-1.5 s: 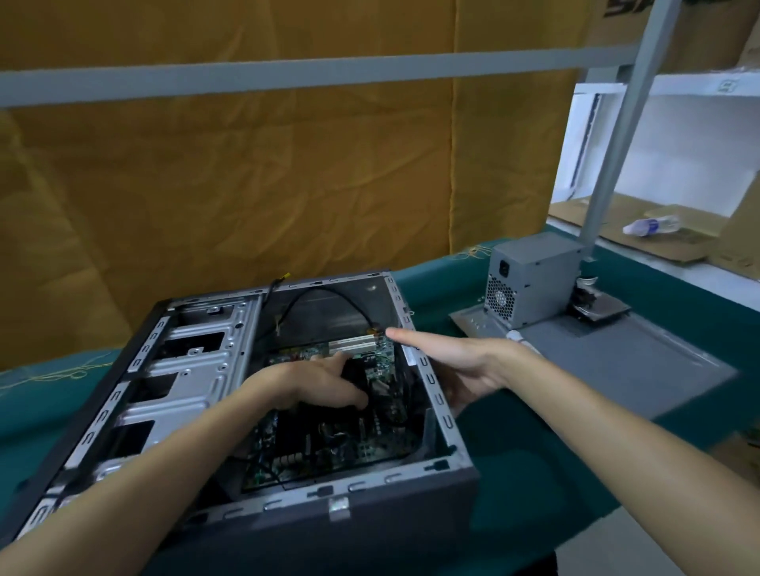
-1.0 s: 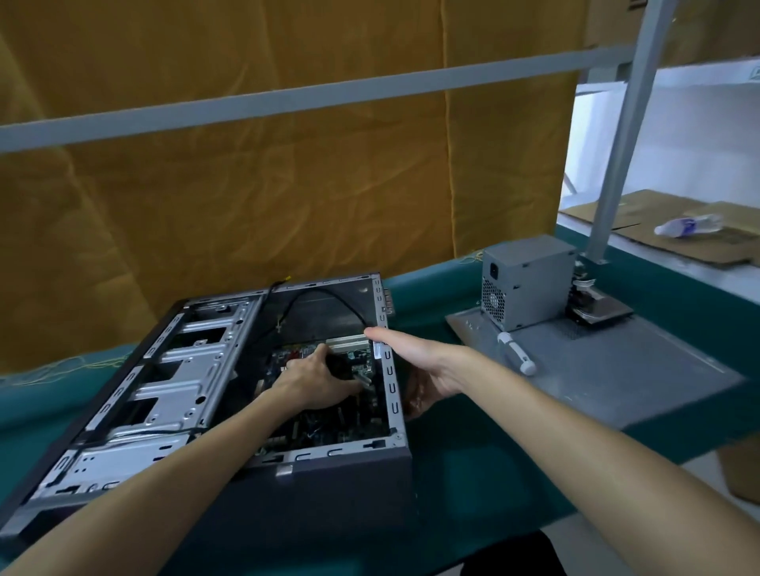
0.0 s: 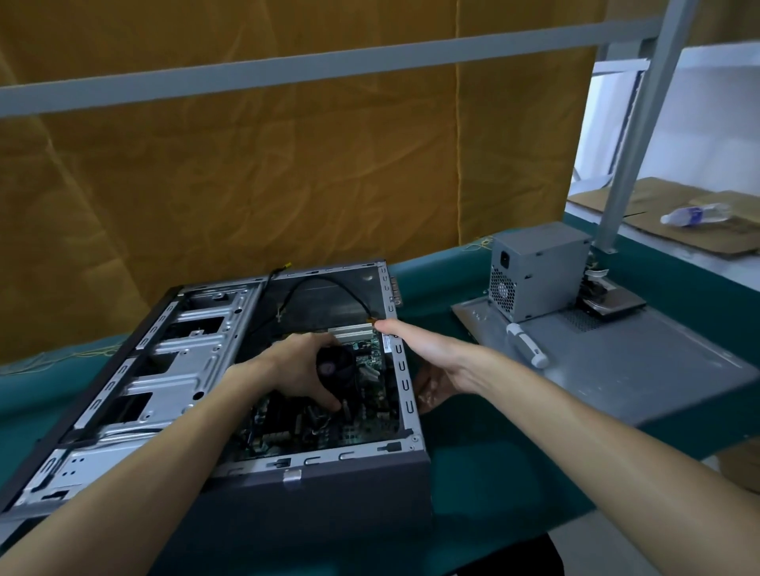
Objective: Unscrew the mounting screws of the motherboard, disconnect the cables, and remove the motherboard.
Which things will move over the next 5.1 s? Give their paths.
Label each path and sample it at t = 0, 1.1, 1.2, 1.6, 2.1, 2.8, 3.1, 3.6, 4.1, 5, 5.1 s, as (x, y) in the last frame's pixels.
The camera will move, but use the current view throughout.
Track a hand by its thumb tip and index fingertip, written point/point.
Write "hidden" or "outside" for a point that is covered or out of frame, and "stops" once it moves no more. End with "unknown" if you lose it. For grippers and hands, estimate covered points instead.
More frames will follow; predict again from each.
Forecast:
open computer case: (237, 392) (240, 393) (239, 394) (237, 398) (255, 408) (260, 410) (262, 410) (262, 411) (266, 401) (275, 391) (275, 391)
green motherboard with CPU cooler: (323, 390) (314, 394) (311, 395) (315, 392) (316, 398) (312, 402) (322, 402) (318, 414) (314, 424) (323, 418) (322, 418)
black cable with orange connector: (325, 278) (325, 278) (325, 278) (325, 278) (325, 278) (325, 278) (325, 278) (325, 278) (325, 278) (324, 291) (323, 294)
left hand: (341, 409)/(341, 346) (322, 417)/(330, 354) (319, 414)/(327, 350) (316, 416)/(326, 360) (308, 412)/(313, 366) (287, 423)/(311, 360) (296, 425)/(317, 363) (315, 421)/(314, 391) (349, 348)/(345, 347) (330, 368)/(348, 351) (331, 369)/(347, 350)
right hand: (369, 323)/(383, 344) (374, 316)/(381, 333) (373, 316)/(380, 335) (373, 317)/(379, 342) (359, 301)/(391, 264) (387, 297)/(389, 274) (387, 294)/(389, 277) (373, 283)/(378, 263) (341, 271)/(350, 263) (367, 346)/(375, 342) (372, 344)/(375, 340)

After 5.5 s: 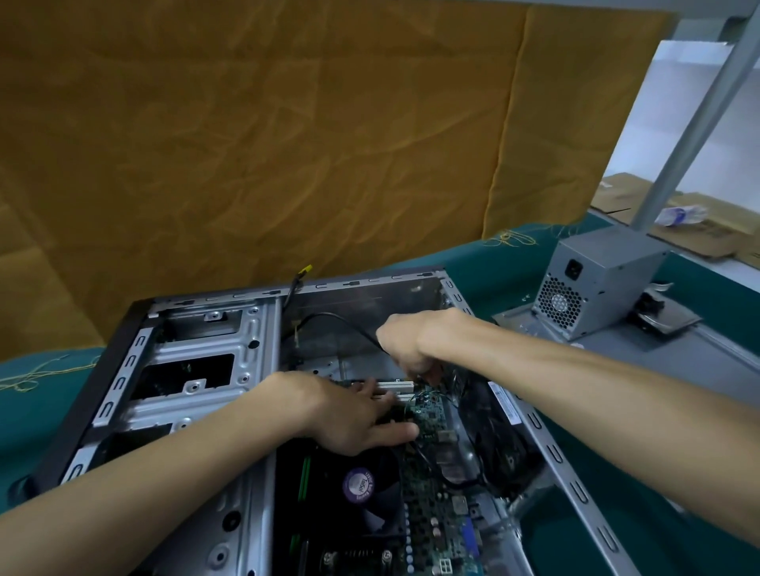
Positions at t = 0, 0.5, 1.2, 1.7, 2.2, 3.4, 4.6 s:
black cable with orange connector: (350, 323) (350, 336) stops

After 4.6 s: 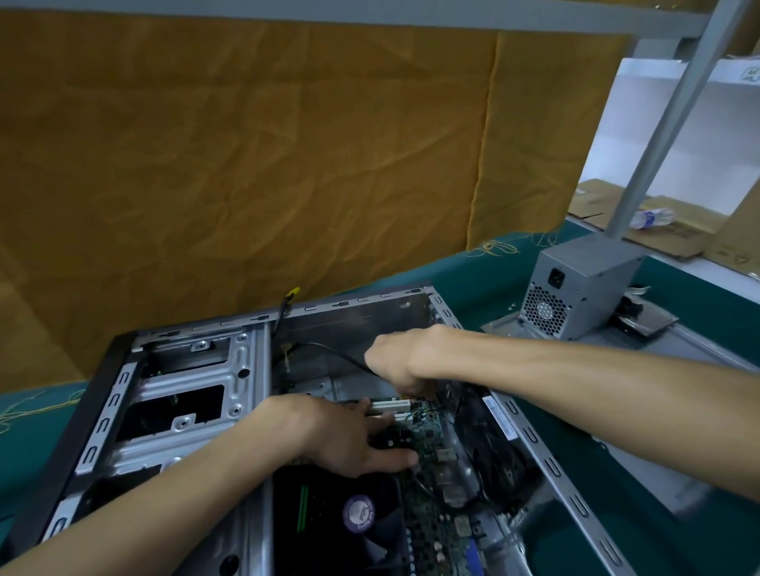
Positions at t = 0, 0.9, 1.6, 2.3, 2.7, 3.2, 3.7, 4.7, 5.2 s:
green motherboard with CPU cooler: (372, 506) (373, 512) (370, 511) (379, 531) outside outside outside outside outside
black cable with orange connector: (344, 356) (348, 326) (352, 342) (351, 323) stops
short black fan cable: (442, 502) (442, 502) (442, 502) (442, 502) (446, 493) (450, 500) (466, 473) (460, 526) (460, 526)
left hand: (417, 461)/(394, 412) (416, 462)/(394, 412) (416, 458)/(393, 410) (421, 489)/(392, 434) (378, 539)/(372, 491) outside/(368, 505) outside/(359, 493) outside/(360, 482) outside/(357, 489)
right hand: (419, 370)/(410, 373) (393, 376)/(406, 376) (418, 361)/(421, 367) (402, 339)/(386, 341) (392, 456)/(412, 443) (418, 491)/(419, 472) (428, 395)/(416, 391) (411, 363)/(418, 376) (429, 407)/(424, 411)

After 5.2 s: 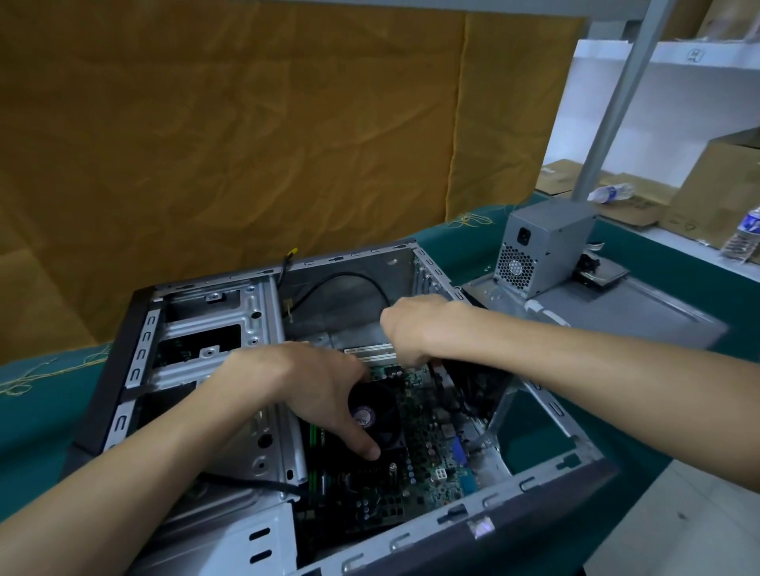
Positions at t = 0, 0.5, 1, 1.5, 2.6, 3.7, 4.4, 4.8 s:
open computer case: (323, 416) (323, 416) (319, 411) (323, 426) (393, 391) (408, 396) (418, 404) (417, 403)
green motherboard with CPU cooler: (378, 436) (377, 440) (451, 449) (451, 449) (451, 449) (440, 428) (451, 428) (451, 428)
left hand: (382, 456)/(361, 405) (379, 458)/(357, 403) (370, 414)/(331, 349) (304, 365)/(343, 330) (345, 332)/(380, 297) (297, 325)/(323, 320) (290, 313)/(304, 303) (294, 318)/(306, 314)
right hand: (417, 341)/(413, 344) (405, 315)/(408, 322) (373, 272)/(373, 240) (479, 274)/(466, 265) (515, 284)/(493, 279) (421, 452)/(389, 377) (323, 391)/(337, 379) (333, 388)/(345, 392)

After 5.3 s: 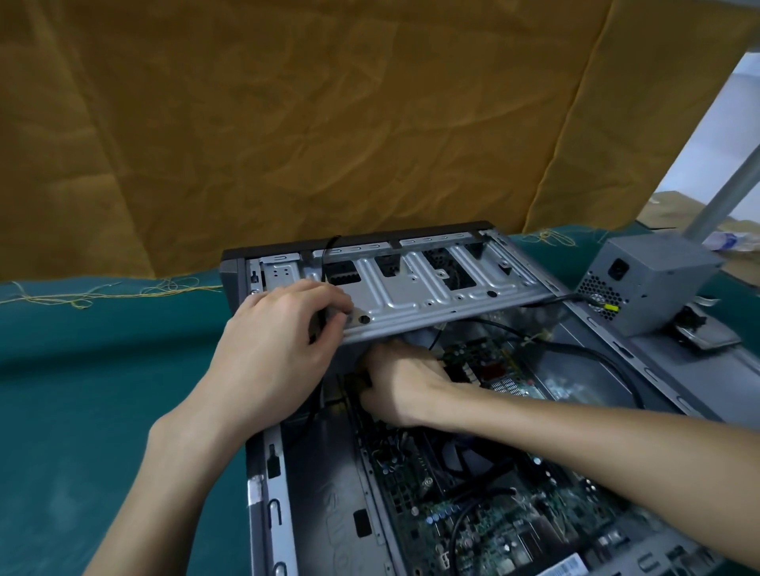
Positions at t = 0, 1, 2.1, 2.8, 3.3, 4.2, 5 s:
left hand: (339, 307)/(353, 304) (342, 307)/(353, 305) (343, 307)/(355, 305) (345, 308)/(357, 304) (335, 309)/(349, 302) (340, 332)/(347, 314) (344, 331)/(349, 314)
right hand: (358, 386)/(366, 382) (360, 383)/(370, 381) (364, 386)/(373, 387) (364, 369)/(360, 361) (361, 397)/(376, 396) (379, 434)/(395, 432) (372, 445)/(396, 432)

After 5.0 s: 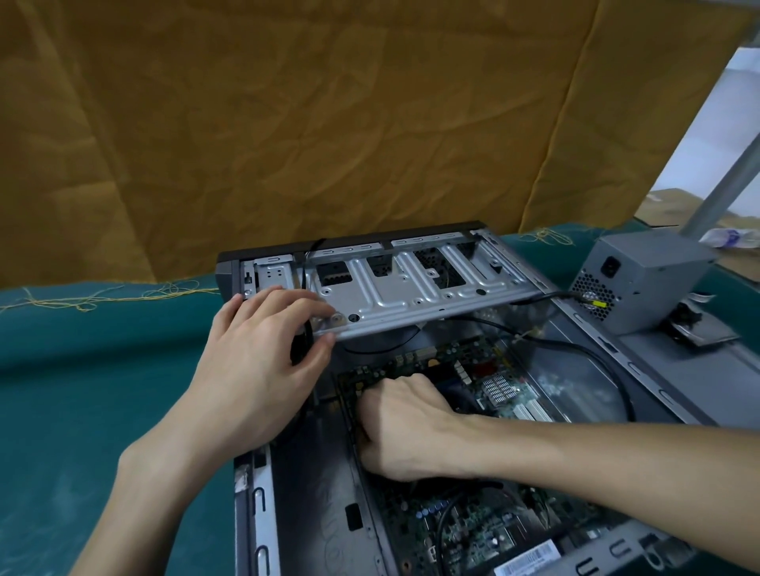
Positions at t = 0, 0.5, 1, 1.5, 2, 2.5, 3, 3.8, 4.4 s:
green motherboard with CPU cooler: (469, 463) (469, 463) (469, 463) (469, 463) (472, 460) (463, 444) (467, 445) (492, 443) (497, 444)
left hand: (331, 329)/(338, 312) (331, 328)/(338, 313) (331, 327)/(337, 313) (330, 327)/(336, 310) (458, 412)/(446, 372) (446, 419)/(416, 370) (475, 414)/(421, 359) (506, 392)/(429, 338) (509, 376)/(415, 361)
right hand: (364, 441)/(386, 428) (364, 437)/(388, 424) (351, 414)/(369, 420) (345, 416)/(367, 396) (475, 478)/(446, 399) (451, 426)/(444, 371) (543, 306)/(540, 300) (554, 288)/(559, 291) (552, 283)/(554, 293)

